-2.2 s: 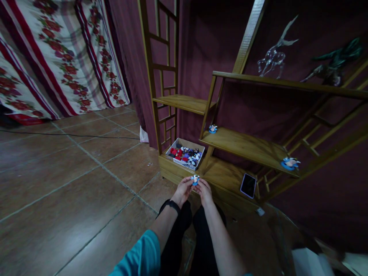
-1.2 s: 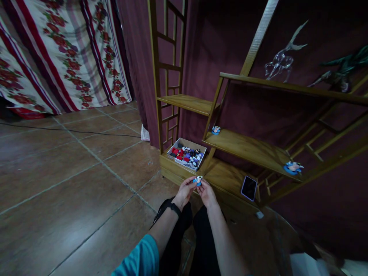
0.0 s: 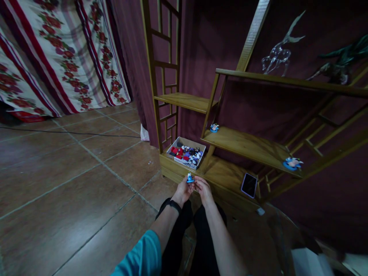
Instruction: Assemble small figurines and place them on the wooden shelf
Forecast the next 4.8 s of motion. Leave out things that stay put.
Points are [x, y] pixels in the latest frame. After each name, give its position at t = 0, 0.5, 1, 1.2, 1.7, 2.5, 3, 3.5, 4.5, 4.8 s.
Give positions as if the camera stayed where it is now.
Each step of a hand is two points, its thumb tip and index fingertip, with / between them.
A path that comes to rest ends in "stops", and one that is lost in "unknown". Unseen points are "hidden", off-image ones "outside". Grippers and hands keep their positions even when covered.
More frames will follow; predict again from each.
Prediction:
left hand: [188, 176]/[193, 178] [193, 178]/[192, 178] stops

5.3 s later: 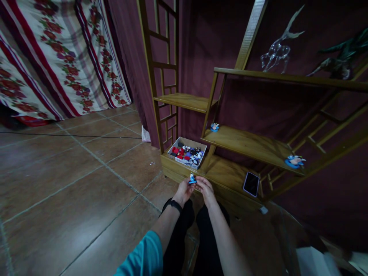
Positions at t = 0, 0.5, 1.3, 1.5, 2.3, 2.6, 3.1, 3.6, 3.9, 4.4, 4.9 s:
small cow figurine with blue base: [192, 179] [195, 179] [201, 182] [202, 182] [219, 144] [219, 137] [217, 132] [216, 133] [215, 134] stops
left hand: [193, 178]/[194, 178] [194, 178]/[194, 177] [200, 181]/[199, 179] [201, 182]/[200, 180] [220, 149]/[214, 142] [221, 141]/[216, 136] [220, 135]/[216, 132] [217, 136]/[215, 127] [213, 139]/[212, 128] [203, 157]/[204, 147] [198, 167]/[198, 160]
right hand: [198, 181]/[197, 178] [200, 180]/[199, 177] [204, 182]/[203, 181] [205, 183]/[204, 182] [222, 145]/[221, 143] [221, 137]/[221, 136] [217, 134]/[219, 131] [216, 134]/[217, 132] stops

